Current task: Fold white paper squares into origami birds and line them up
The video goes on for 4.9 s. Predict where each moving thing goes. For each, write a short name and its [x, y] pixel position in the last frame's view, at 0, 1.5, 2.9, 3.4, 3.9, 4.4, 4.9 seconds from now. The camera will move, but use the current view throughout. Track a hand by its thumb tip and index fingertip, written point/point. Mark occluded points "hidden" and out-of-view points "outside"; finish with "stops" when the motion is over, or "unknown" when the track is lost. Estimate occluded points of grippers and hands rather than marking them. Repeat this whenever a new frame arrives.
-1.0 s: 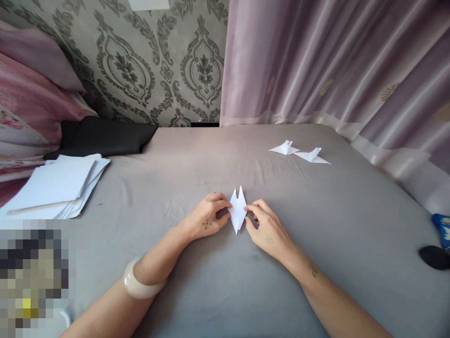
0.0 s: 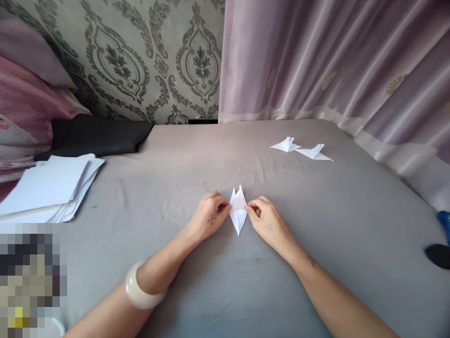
white origami bird: [238, 210] [237, 211] [242, 201] [235, 210] [229, 211] [232, 214] [232, 203]
left hand: [229, 206]/[229, 211] [218, 223]/[227, 225] [244, 217]/[247, 205] [231, 205]/[228, 203] [227, 203]/[225, 207] [214, 215]/[225, 213] [223, 210]/[223, 217]
right hand: [249, 207]/[246, 211] [262, 221]/[244, 210] [249, 215]/[242, 207] [256, 212]/[245, 204] [252, 218]/[241, 208] [249, 224]/[235, 215] [242, 213]/[238, 216]

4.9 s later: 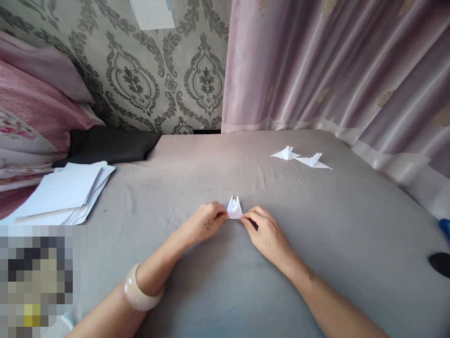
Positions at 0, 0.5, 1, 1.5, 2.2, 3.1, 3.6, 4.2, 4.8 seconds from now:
white origami bird: [234, 208] [234, 209] [235, 205] [235, 209] [235, 220] [234, 214] stops
left hand: [226, 216]/[226, 222] [227, 216]/[224, 221] [230, 220]/[236, 222] [226, 234]/[228, 235] [226, 220]/[231, 215] [238, 211]/[239, 212] [232, 210]/[237, 201] [230, 209]/[232, 206] [235, 209]/[236, 211]
right hand: [244, 218]/[241, 222] [242, 215]/[244, 222] [244, 218]/[236, 218] [255, 229]/[241, 221] [252, 229]/[235, 228] [249, 228]/[236, 225] [239, 211]/[237, 211] [236, 209]/[238, 208] [236, 204]/[235, 208]

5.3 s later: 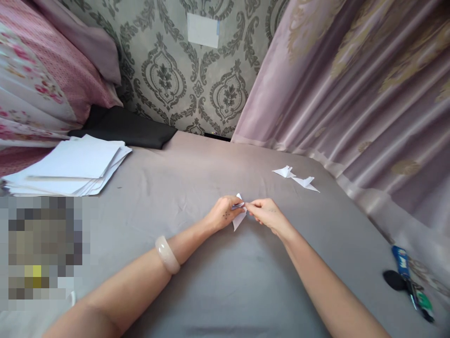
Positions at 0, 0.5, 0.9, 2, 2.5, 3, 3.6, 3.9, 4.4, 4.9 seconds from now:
right hand: [243, 205]/[248, 213] [245, 207]/[250, 212] [245, 207]/[244, 210] [247, 206]/[243, 209] [247, 207]/[247, 211] [245, 207]/[246, 212] [247, 211]/[248, 214] [248, 211]/[250, 216] [251, 208]/[250, 213] [250, 214]/[245, 209]

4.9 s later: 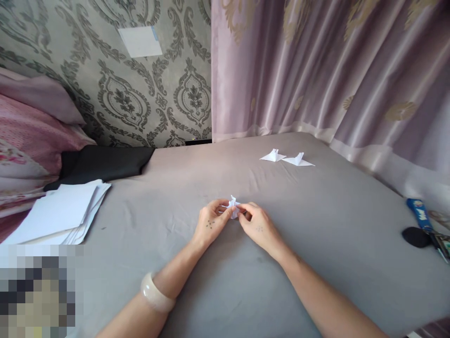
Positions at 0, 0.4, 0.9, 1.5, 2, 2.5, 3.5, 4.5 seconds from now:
white origami bird: [233, 207] [231, 208] [227, 212] stops
left hand: [235, 207]/[232, 205] [224, 199]/[225, 200] [226, 203]/[226, 208] [225, 201]/[222, 212] [225, 203]/[229, 206] [225, 204]/[228, 206] [221, 207]/[227, 206] [228, 205]/[229, 207]
right hand: [240, 214]/[235, 210] [237, 214]/[237, 217] [232, 214]/[231, 209] [230, 207]/[228, 211] stops

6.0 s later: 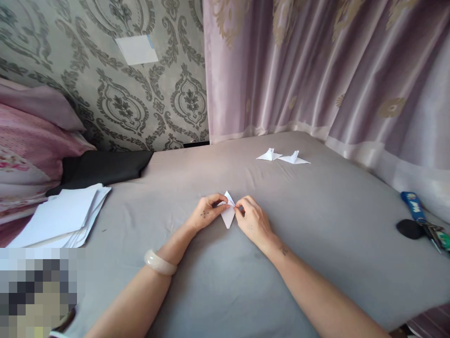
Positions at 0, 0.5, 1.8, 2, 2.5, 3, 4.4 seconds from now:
left hand: [230, 206]/[229, 206] [230, 205]/[231, 206] [232, 205]/[235, 207] [232, 205]/[236, 207] [232, 206]/[237, 207] [232, 205]/[235, 208] [219, 203]/[223, 194]

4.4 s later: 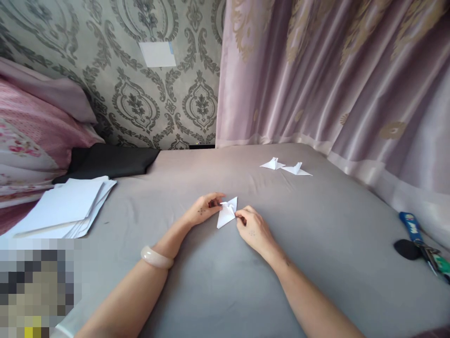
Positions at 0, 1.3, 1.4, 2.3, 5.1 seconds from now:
white origami bird: [227, 212] hidden hidden [253, 166] [253, 166]
white paper square: [59, 205] [59, 205] [59, 205] [59, 205] [217, 194]
left hand: [222, 206]/[226, 197] [219, 197]/[220, 192] [219, 196]/[220, 192] [220, 196]/[220, 194] [215, 199]/[215, 196]

